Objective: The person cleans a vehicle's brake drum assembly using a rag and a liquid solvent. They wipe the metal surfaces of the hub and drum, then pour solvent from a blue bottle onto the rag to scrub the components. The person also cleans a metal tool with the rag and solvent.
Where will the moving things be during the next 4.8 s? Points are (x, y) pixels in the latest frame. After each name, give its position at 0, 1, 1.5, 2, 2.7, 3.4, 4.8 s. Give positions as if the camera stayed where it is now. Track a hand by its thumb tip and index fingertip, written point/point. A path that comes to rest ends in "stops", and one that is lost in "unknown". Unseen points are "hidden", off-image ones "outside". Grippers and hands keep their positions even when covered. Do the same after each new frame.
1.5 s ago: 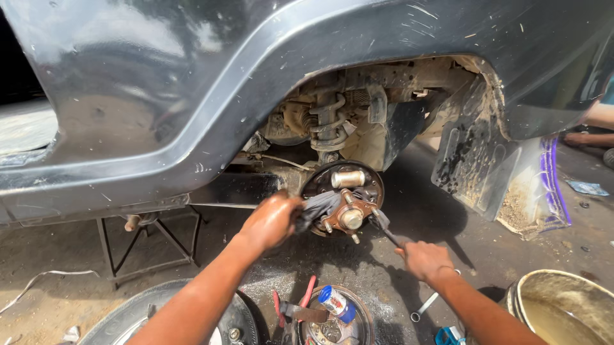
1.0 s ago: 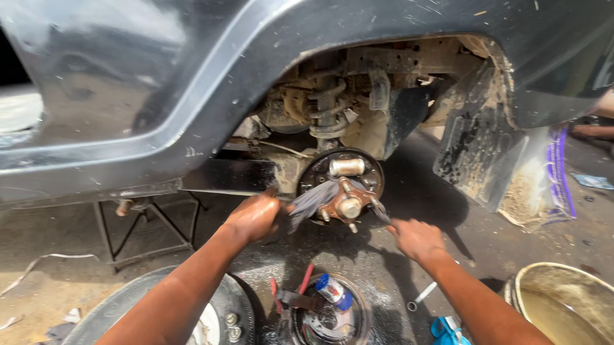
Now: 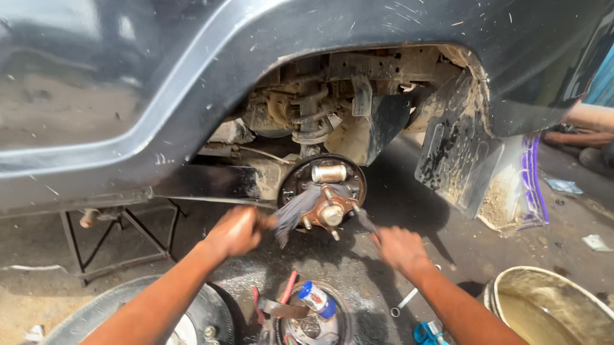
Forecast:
grey cloth rag: (298, 209) (305, 223) (360, 188) (365, 195) (345, 189) (349, 232) (357, 202)
left hand: (255, 232)/(274, 222) (279, 266)/(283, 252) (292, 171)/(295, 169) (317, 199)/(315, 196) (311, 199)/(304, 191) (301, 200)/(308, 196) (314, 205)/(319, 198)
right hand: (370, 234)/(380, 240) (374, 231)/(383, 234) (418, 175)/(406, 181) (402, 177)/(388, 182) (376, 183)/(368, 172) (359, 228)/(359, 205) (371, 218)/(356, 191)

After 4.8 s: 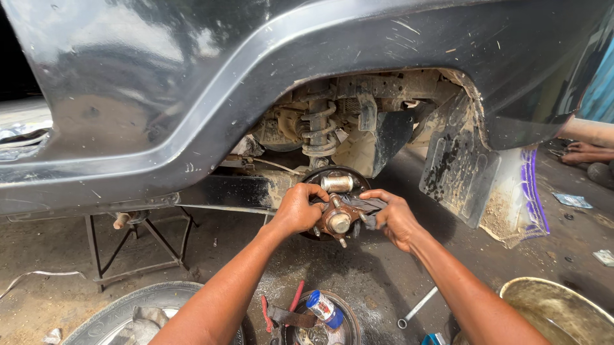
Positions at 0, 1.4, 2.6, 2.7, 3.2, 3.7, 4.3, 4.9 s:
grey cloth rag: (363, 207) (357, 253) (350, 278) (351, 258) (349, 251) (352, 259) (371, 220) (303, 195)
left hand: (322, 208)/(327, 201) (303, 228)/(302, 237) (315, 275)/(313, 280) (314, 249)/(314, 255) (310, 228)/(316, 231) (310, 227)/(320, 230) (304, 211)/(310, 213) (283, 173)/(286, 177)
right hand: (376, 223)/(362, 196) (369, 233)/(370, 237) (369, 263)/(367, 262) (366, 245)/(364, 247) (356, 242)/(364, 244) (355, 260)/(350, 251) (375, 204)/(374, 190) (359, 192)/(373, 200)

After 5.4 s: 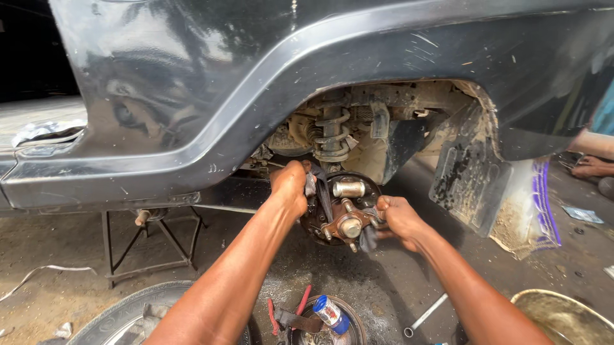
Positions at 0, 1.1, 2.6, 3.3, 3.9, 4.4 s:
grey cloth rag: (324, 199) (376, 210) (369, 221) (363, 238) (332, 214) (331, 246)
left hand: (305, 172)/(309, 174) (315, 200)/(325, 199) (333, 198)/(336, 202) (337, 202)/(336, 201) (322, 210)/(331, 222) (318, 227)/(329, 237)
right hand: (377, 202)/(383, 209) (379, 192)/(380, 192) (370, 201)/(365, 202) (372, 206)/(363, 215) (379, 209)/(363, 208) (377, 209)/(360, 223)

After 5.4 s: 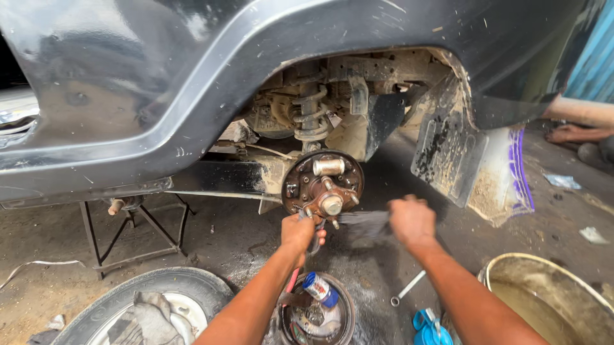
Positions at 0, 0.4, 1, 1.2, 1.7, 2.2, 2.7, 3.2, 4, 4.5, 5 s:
grey cloth rag: (357, 222) (368, 235) (342, 234) (336, 251) (357, 223) (359, 230) (346, 246) (346, 241) (342, 244) (341, 243) (330, 240)
left hand: (320, 220)/(324, 224) (346, 268)/(343, 277) (344, 252)/(342, 259) (341, 253)/(340, 259) (348, 241)/(347, 248) (350, 242)/(347, 249) (348, 241)/(346, 248) (345, 238)/(345, 246) (342, 239)/(342, 246) (339, 244)/(337, 251) (325, 235)/(326, 241)
right hand: (399, 213)/(393, 211) (412, 210)/(403, 202) (371, 224)/(364, 190) (354, 243)/(353, 211) (373, 232)/(359, 214) (367, 200)/(367, 198) (367, 246)/(352, 226) (372, 240)/(360, 223) (366, 254)/(356, 225) (374, 260)/(360, 237) (365, 254)/(358, 234)

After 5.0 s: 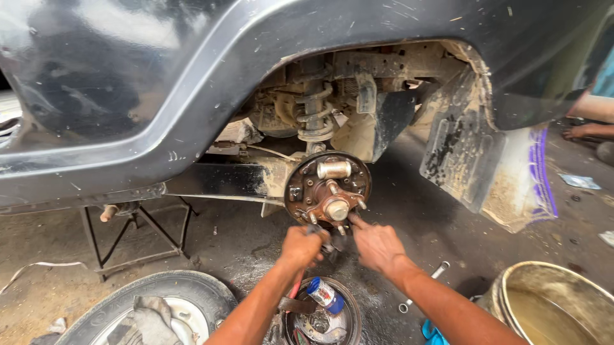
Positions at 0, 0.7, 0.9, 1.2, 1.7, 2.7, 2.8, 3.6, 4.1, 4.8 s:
grey cloth rag: (331, 240) (317, 237) (319, 232) (319, 239) (319, 230) (338, 232) (337, 233) (323, 234) (322, 225) (326, 224)
left hand: (325, 235)/(326, 240) (302, 216)/(310, 204) (299, 231)/(307, 200) (296, 223)/(305, 208) (293, 223)/(296, 202) (292, 237)/(298, 206) (299, 234)/(304, 199) (288, 223)/(300, 183) (287, 223)/(301, 181) (293, 218)/(301, 177)
right hand: (367, 254)/(359, 233) (371, 268)/(356, 249) (366, 265)/(357, 251) (367, 264)/(358, 248) (377, 237)/(374, 230) (382, 216)/(383, 206) (377, 216)/(379, 207) (374, 227)/(365, 207) (378, 227)/(367, 207) (381, 225)/(383, 205)

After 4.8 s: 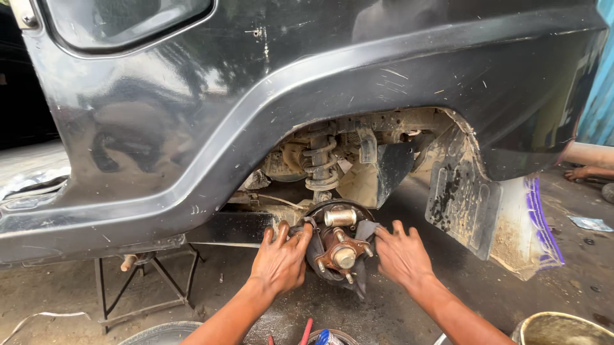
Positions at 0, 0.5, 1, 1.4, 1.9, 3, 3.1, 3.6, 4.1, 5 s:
grey cloth rag: (331, 268) (343, 271) (363, 238) (366, 236) (360, 261) (345, 287) (354, 201) (370, 274) (343, 285) (341, 287)
left hand: (299, 262)/(307, 220) (313, 283)/(315, 223) (308, 285)/(311, 230) (311, 266)/(308, 220) (302, 261)/(300, 223) (318, 236)/(310, 240) (313, 239)/(302, 242) (308, 239)/(303, 241) (338, 225)/(335, 204) (336, 226)/(327, 208)
right hand: (386, 268)/(387, 248) (382, 259)/(381, 250) (379, 258)/(380, 251) (379, 261)/(382, 255) (380, 257)/(388, 254) (322, 219)/(327, 205) (326, 218)/(331, 207) (352, 216)/(353, 201) (347, 211)/(355, 195) (350, 210)/(362, 206)

